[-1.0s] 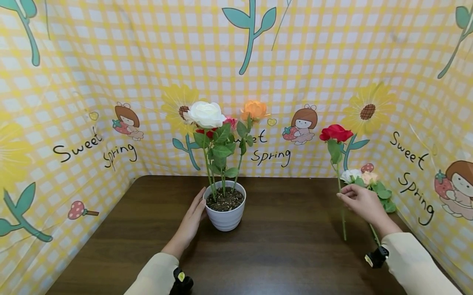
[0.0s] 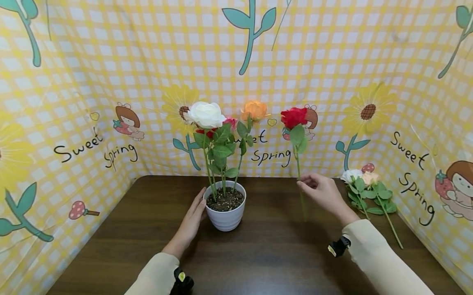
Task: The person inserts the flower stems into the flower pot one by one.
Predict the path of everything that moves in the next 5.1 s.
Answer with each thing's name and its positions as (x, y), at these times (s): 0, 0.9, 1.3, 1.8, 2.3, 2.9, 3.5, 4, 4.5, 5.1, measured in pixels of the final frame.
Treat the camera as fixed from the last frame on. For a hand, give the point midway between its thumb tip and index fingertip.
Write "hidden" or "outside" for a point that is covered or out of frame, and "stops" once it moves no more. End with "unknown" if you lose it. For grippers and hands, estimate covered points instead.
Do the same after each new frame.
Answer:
red rose with stem: (297, 152) (270, 135) (256, 129) (236, 133) (225, 138) (216, 145) (216, 150) (215, 151) (219, 151) (211, 152)
right hand: (289, 182) (257, 167) (242, 162) (223, 166) (215, 169) (210, 175) (209, 182) (207, 184) (209, 184) (205, 185)

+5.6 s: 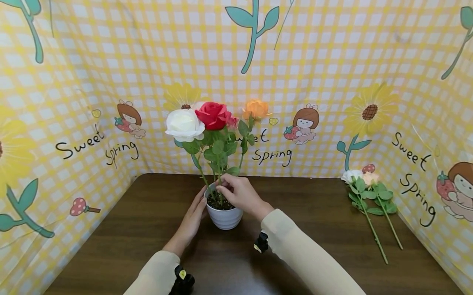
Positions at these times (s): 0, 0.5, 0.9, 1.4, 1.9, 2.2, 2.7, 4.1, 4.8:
right hand: (210, 187) (211, 190) (212, 191) (209, 192) (209, 190) (210, 189) (229, 189) (328, 196) (356, 207)

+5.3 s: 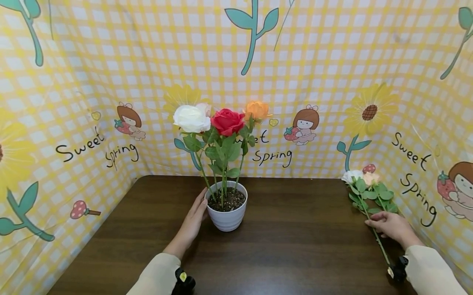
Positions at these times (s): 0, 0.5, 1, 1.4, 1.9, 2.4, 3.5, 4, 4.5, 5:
white rose with stem: (363, 203) (364, 203) (365, 201) (362, 196) (357, 181) (343, 167) (294, 140) (272, 126) (253, 132) (242, 139)
right hand: (358, 218) (357, 220) (358, 215) (355, 211) (347, 201) (328, 192) (276, 174) (252, 163) (236, 166) (226, 172)

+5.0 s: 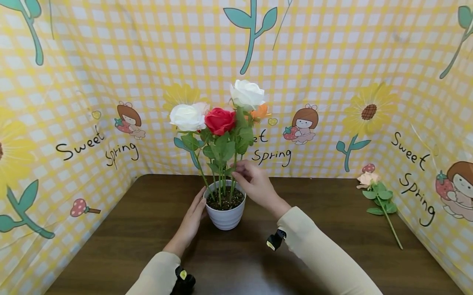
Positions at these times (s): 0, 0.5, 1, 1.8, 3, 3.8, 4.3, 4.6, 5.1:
white rose with stem: (239, 138) (232, 141) (233, 142) (240, 148) (225, 153) (231, 151) stops
right hand: (225, 171) (219, 174) (220, 178) (225, 186) (216, 190) (218, 189) (222, 187) (227, 187) (245, 188)

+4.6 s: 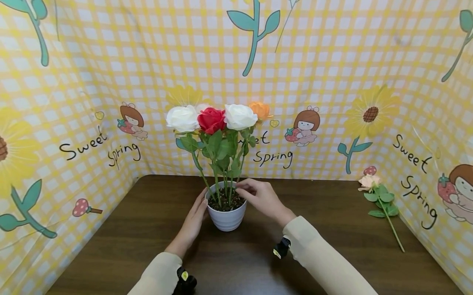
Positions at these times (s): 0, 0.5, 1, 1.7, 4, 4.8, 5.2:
peach rose with stem: (382, 206) (382, 206) (382, 206) (382, 206) hidden (375, 197) (360, 182)
right hand: (229, 187) (246, 189) (271, 190) (318, 195) unknown

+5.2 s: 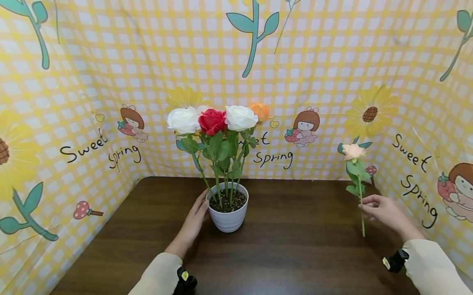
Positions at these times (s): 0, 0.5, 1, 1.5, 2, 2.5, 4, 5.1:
peach rose with stem: (360, 182) (334, 167) (309, 157) (283, 150) (268, 141) (260, 140) (244, 156) (240, 162)
right hand: (349, 204) (325, 192) (299, 187) (273, 180) (254, 173) (243, 170) (229, 184) (229, 189)

